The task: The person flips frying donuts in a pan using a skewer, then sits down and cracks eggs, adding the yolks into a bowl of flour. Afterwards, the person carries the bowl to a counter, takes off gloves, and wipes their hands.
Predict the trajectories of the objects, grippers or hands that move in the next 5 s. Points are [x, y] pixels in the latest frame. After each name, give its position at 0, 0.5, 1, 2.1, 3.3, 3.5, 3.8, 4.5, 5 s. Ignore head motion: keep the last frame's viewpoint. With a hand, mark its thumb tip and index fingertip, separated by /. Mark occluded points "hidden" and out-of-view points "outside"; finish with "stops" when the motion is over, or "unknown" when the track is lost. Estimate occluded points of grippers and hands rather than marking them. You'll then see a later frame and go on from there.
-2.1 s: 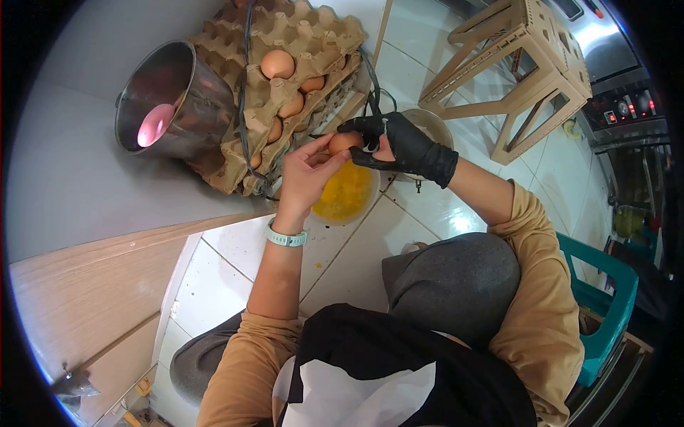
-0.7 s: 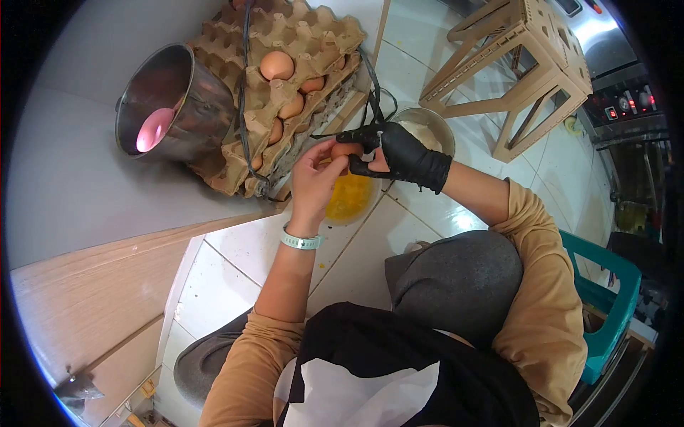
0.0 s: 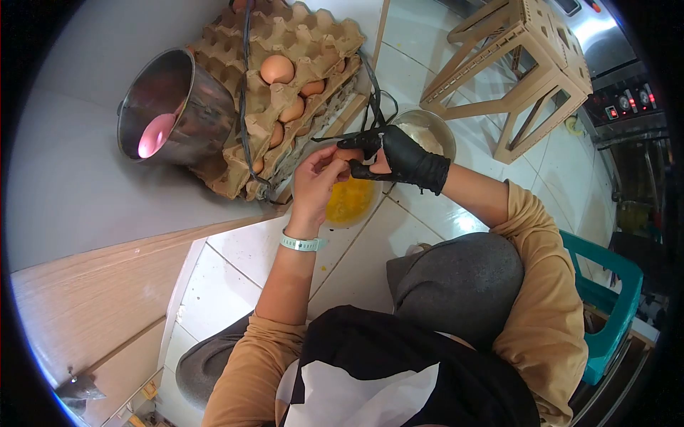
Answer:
brown egg (cracked into shell halves): [347, 155] [347, 156] [347, 151] [345, 164] [357, 152] [358, 146] [352, 149] [331, 154] [334, 154]
left hand: [342, 160]/[338, 148] [339, 158]/[339, 151] [335, 157]/[337, 147] [335, 168]/[335, 146] [332, 166]/[334, 141] [335, 168]/[330, 145] [340, 170]/[325, 148] [335, 168]/[316, 149] [336, 169]/[324, 147]
right hand: [353, 171]/[345, 147] [353, 167]/[356, 148] [359, 162]/[348, 139] [367, 178]/[350, 153] [373, 166]/[360, 137] [374, 162]/[361, 133] [369, 166]/[357, 135] [374, 166]/[350, 141] [366, 164]/[351, 131]

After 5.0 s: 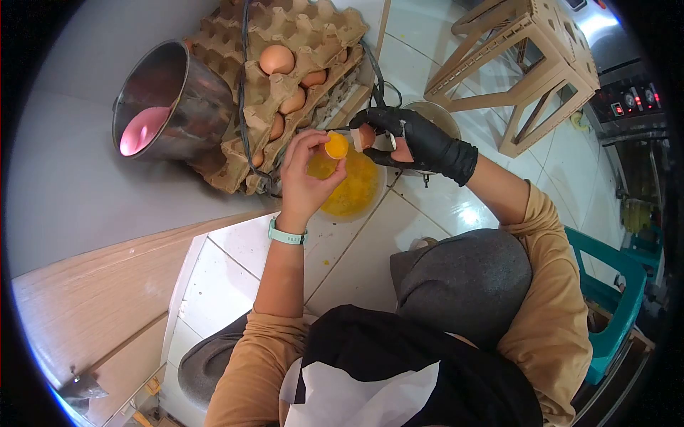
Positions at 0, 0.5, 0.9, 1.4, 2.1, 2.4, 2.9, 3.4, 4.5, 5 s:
brown egg (cracked into shell halves): [338, 145] [338, 145] [339, 129] [361, 123] [358, 118] [359, 117] [359, 118] [356, 116] [335, 137] [345, 141]
left hand: [340, 160]/[328, 138] [339, 159]/[326, 136] [341, 152]/[326, 120] [354, 138]/[346, 106] [356, 130]/[344, 102] [359, 131]/[349, 101] [356, 132]/[346, 101] [357, 133]/[347, 103] [335, 154]/[322, 123] [337, 158]/[330, 129]
right hand: [371, 155]/[356, 122] [375, 159]/[361, 128] [380, 194]/[368, 172] [372, 214]/[367, 199] [394, 219]/[383, 194] [394, 216]/[385, 192] [392, 220]/[383, 195] [388, 212]/[378, 193] [374, 146]/[363, 111] [367, 160]/[359, 125]

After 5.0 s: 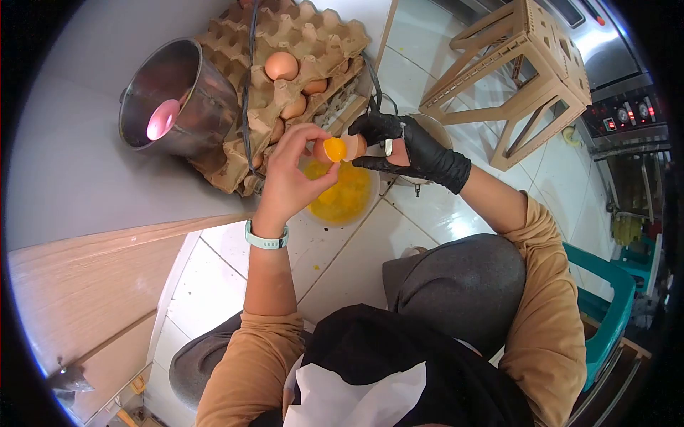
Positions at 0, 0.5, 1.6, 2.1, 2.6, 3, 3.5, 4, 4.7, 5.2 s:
brown egg (cracked into shell halves): [341, 148] [349, 140] [352, 134] [342, 144] [332, 143] [342, 144] [352, 124] [354, 130] [353, 127] [349, 136]
left hand: [332, 165]/[328, 137] [324, 160]/[322, 131] [326, 158]/[325, 133] [347, 163]/[332, 135] [335, 159]/[319, 132] [333, 160]/[331, 136] [309, 151]/[304, 124] [322, 150]/[307, 123] [330, 159]/[319, 131] [330, 165]/[317, 127]
right hand: [361, 168]/[355, 134] [362, 159]/[355, 126] [367, 155]/[356, 118] [376, 152]/[346, 125] [366, 156]/[353, 121] [359, 162]/[353, 128] [367, 145]/[359, 108] [369, 148]/[361, 115] [372, 145]/[361, 110] [369, 153]/[355, 118]

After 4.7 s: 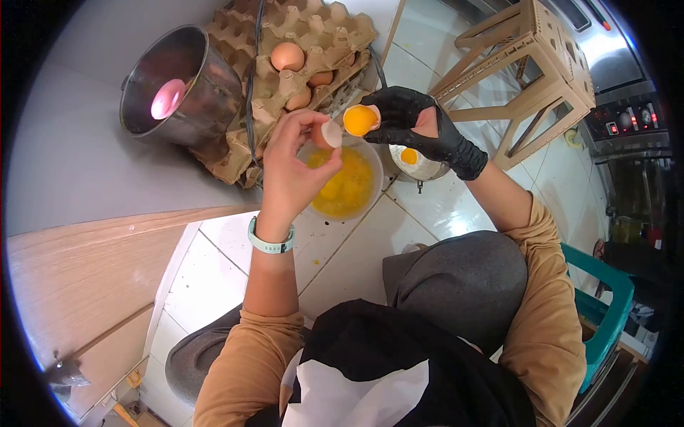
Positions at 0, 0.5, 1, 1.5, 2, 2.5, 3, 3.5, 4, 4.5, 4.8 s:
brown egg (cracked into shell halves): [359, 120] [356, 128] [360, 125] [357, 130] [359, 128] [356, 127] [355, 122] [399, 113] [361, 153] [410, 135] [466, 64]
left hand: [335, 150]/[325, 122] [335, 156]/[324, 118] [326, 146]/[310, 111] [331, 150]/[319, 115] [328, 145]/[314, 112] [324, 143]/[312, 112] [335, 144]/[322, 114] [340, 155]/[338, 125] [373, 163]/[366, 137] [409, 162]/[390, 127] [422, 159]/[398, 112]
right hand: [378, 137]/[368, 103] [375, 145]/[361, 110] [380, 145]/[363, 108] [375, 150]/[360, 113] [377, 146]/[362, 105] [372, 147]/[360, 111] [372, 140]/[362, 107] [417, 128]/[403, 97] [433, 131]/[433, 124] [417, 157]/[409, 126] [472, 76]/[469, 52]

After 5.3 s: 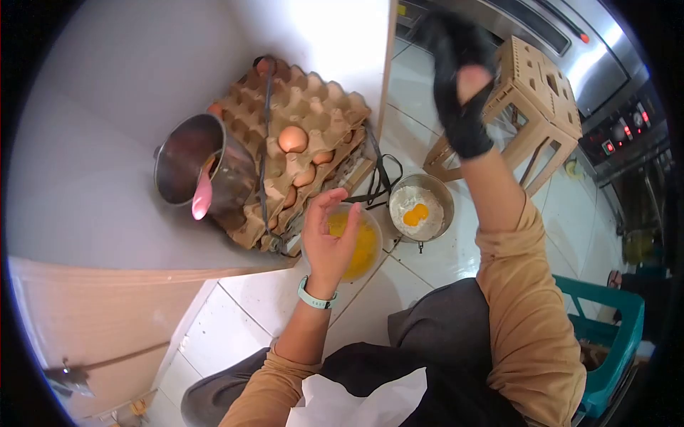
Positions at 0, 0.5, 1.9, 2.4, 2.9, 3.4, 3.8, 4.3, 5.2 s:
brown egg: [293, 140] [291, 133] [305, 270] [324, 254] [334, 234] [335, 224] [331, 237] [329, 233] [337, 235]
brown egg: [265, 66] [265, 66] hidden [273, 60] [343, 212] [354, 195] [352, 197] [351, 214] [355, 221]
left hand: [356, 209]/[341, 193] [311, 207]/[311, 191] [285, 265]/[301, 251] [311, 250]/[327, 238] [317, 227]/[336, 220] [317, 218]/[334, 212] [324, 218]/[329, 206] [351, 226]/[342, 210] [353, 234]/[345, 220]
right hand: [408, 35]/[412, 20] [283, 147]/[286, 112] [253, 60]/[257, 57] [278, 68]/[281, 55] [345, 233]/[344, 192] [357, 212]/[357, 182] [367, 191]/[353, 187] [359, 224]/[358, 201] [359, 231]/[361, 209]

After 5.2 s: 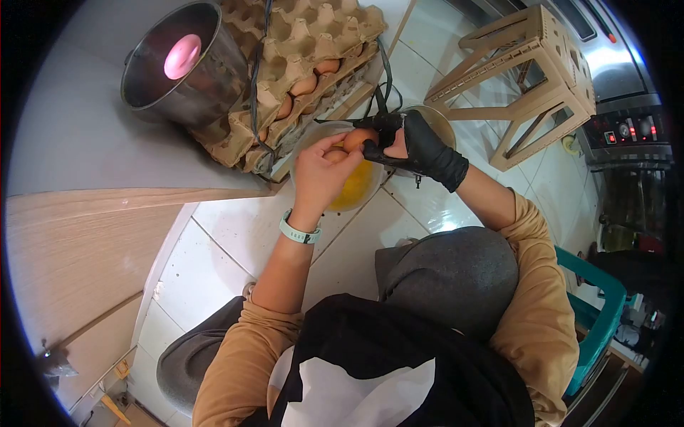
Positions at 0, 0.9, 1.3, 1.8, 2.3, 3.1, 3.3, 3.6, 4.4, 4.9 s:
brown egg: [335, 156] [331, 159] [333, 167] [324, 165] [326, 167] [324, 162] [322, 161] [321, 160] [311, 151] [310, 150]
brown egg: [360, 140] [357, 140] [356, 135] [352, 133] [348, 128] [335, 129] [335, 130] [338, 128] [342, 125] [343, 124]
left hand: [357, 154]/[347, 139] [354, 150]/[346, 140] [345, 144]/[341, 141] [333, 143]/[336, 140] [338, 149]/[336, 135] [336, 148]/[331, 130] [337, 148]/[331, 130] [337, 148]/[332, 129] [337, 145]/[325, 127] [336, 144]/[322, 123]
right hand: [366, 151]/[369, 128] [367, 151]/[370, 133] [364, 143]/[362, 121] [373, 142]/[364, 118] [373, 139]/[364, 111] [377, 127]/[369, 95] [375, 124]/[371, 87] [371, 137]/[366, 103] [368, 139]/[365, 112] [369, 142]/[364, 114]

